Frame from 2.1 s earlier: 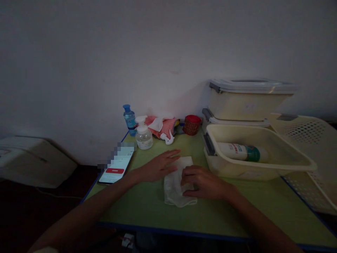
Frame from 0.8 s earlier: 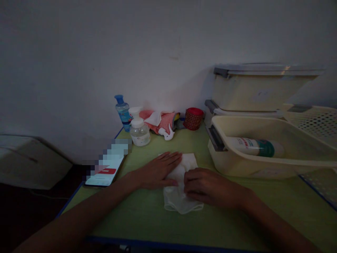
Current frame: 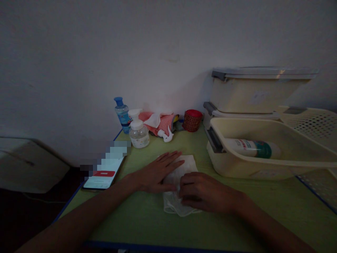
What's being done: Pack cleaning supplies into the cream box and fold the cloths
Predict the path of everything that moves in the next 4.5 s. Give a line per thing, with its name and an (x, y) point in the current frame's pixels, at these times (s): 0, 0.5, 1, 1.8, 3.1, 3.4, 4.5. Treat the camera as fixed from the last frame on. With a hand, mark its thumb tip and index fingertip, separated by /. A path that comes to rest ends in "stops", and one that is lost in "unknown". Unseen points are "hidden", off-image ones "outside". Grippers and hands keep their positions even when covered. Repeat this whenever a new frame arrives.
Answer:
left hand: (176, 191)/(183, 165) (169, 200)/(165, 191) (167, 191)/(166, 191) (165, 191)/(163, 191) (178, 200)/(179, 183) (178, 200)/(178, 184) (178, 199)/(186, 186)

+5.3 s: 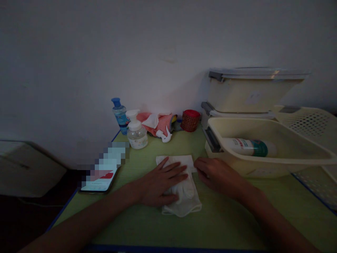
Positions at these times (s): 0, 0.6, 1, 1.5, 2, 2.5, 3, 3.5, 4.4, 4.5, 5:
left hand: (178, 200)/(190, 176) (178, 200)/(189, 177) (178, 200)/(188, 172) (175, 184)/(180, 161) (174, 178)/(181, 170) (168, 169)/(178, 164) (170, 166)/(176, 161) (174, 164)/(178, 160) (174, 165)/(178, 161) (175, 166)/(177, 161) (176, 166)/(177, 157)
right hand: (200, 171)/(197, 173) (192, 166)/(183, 165) (187, 169)/(178, 159) (187, 169)/(178, 157) (188, 166)/(179, 159) (180, 194)/(168, 191) (175, 210)/(162, 200) (171, 195)/(169, 194) (171, 195)/(169, 196) (171, 196)/(168, 197) (174, 206)/(160, 194)

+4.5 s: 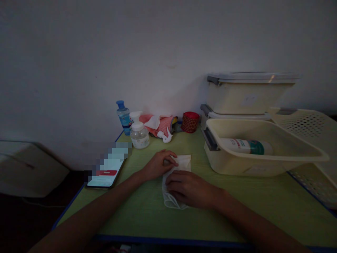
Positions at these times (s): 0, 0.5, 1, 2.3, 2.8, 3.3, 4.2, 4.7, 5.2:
white cloth: (176, 181) (177, 181) (177, 180) (177, 174) (178, 178) (179, 178) (182, 184) stops
left hand: (175, 164)/(177, 160) (176, 164)/(178, 156) (178, 165)/(177, 150) (177, 157)/(172, 154) (179, 164)/(172, 167) (176, 166)/(171, 169) (180, 181)/(174, 186) (177, 186)/(171, 189) (166, 200)/(171, 193)
right hand: (171, 192)/(168, 194) (174, 201)/(161, 190) (175, 202)/(161, 188) (174, 193)/(163, 182) (175, 193)/(168, 186) (173, 189)/(168, 187) (195, 185)/(194, 187) (197, 187)/(195, 191) (198, 192)/(195, 196)

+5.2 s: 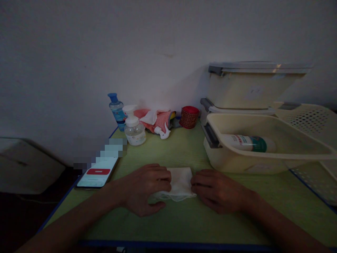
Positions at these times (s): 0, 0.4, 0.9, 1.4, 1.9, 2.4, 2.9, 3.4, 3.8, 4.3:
left hand: (162, 201)/(168, 193) (157, 193)/(162, 187) (162, 187)/(163, 185) (166, 167)/(163, 167) (165, 166)/(164, 155) (167, 167)/(161, 163) (165, 175)/(160, 177) (163, 184)/(158, 187) (158, 187)/(159, 187) (166, 181)/(159, 186)
right hand: (197, 192)/(194, 195) (198, 190)/(192, 192) (196, 189)/(192, 191) (198, 178)/(194, 182) (198, 172)/(193, 176) (198, 173)/(193, 176) (196, 182)/(193, 183) (192, 189)/(194, 187) (192, 190)/(196, 193) (193, 189)/(195, 194)

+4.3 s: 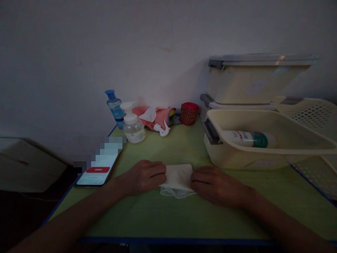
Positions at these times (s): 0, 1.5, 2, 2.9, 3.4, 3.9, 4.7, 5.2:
left hand: (166, 178)/(159, 183) (164, 184)/(159, 191) (157, 180)/(158, 181) (157, 179)/(159, 181) (159, 185)/(159, 192) (170, 185)/(160, 191) (174, 192)/(180, 169) (175, 191)/(176, 166)
right hand: (193, 186)/(195, 190) (198, 193)/(196, 197) (198, 192)/(195, 196) (186, 220)/(171, 195) (183, 223)/(168, 200) (185, 191)/(179, 194) (186, 191)/(173, 167) (180, 195)/(174, 167)

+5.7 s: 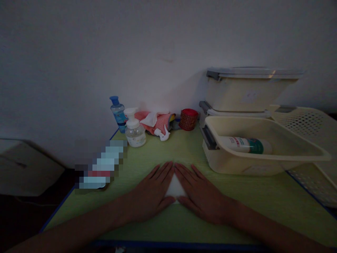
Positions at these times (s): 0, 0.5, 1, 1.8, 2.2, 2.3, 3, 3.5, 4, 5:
white cloth: (175, 186) (178, 187) (178, 187) (179, 186) (178, 187) (179, 187) (182, 186) (183, 192) (184, 188) (183, 192)
left hand: (174, 197)/(176, 170) (173, 197)/(177, 170) (170, 197)/(172, 168) (167, 201)/(167, 174) (166, 200)/(165, 178) (166, 200)/(165, 177) (165, 182)/(167, 183) (167, 196)/(172, 200) (180, 211)/(186, 206) (175, 215)/(183, 208)
right hand: (179, 198)/(174, 171) (186, 194)/(176, 170) (188, 199)/(178, 166) (192, 202)/(179, 166) (194, 202)/(180, 168) (196, 202)/(180, 170) (196, 174)/(191, 178) (196, 169)/(185, 171) (186, 175)/(175, 175) (186, 189)/(180, 196)

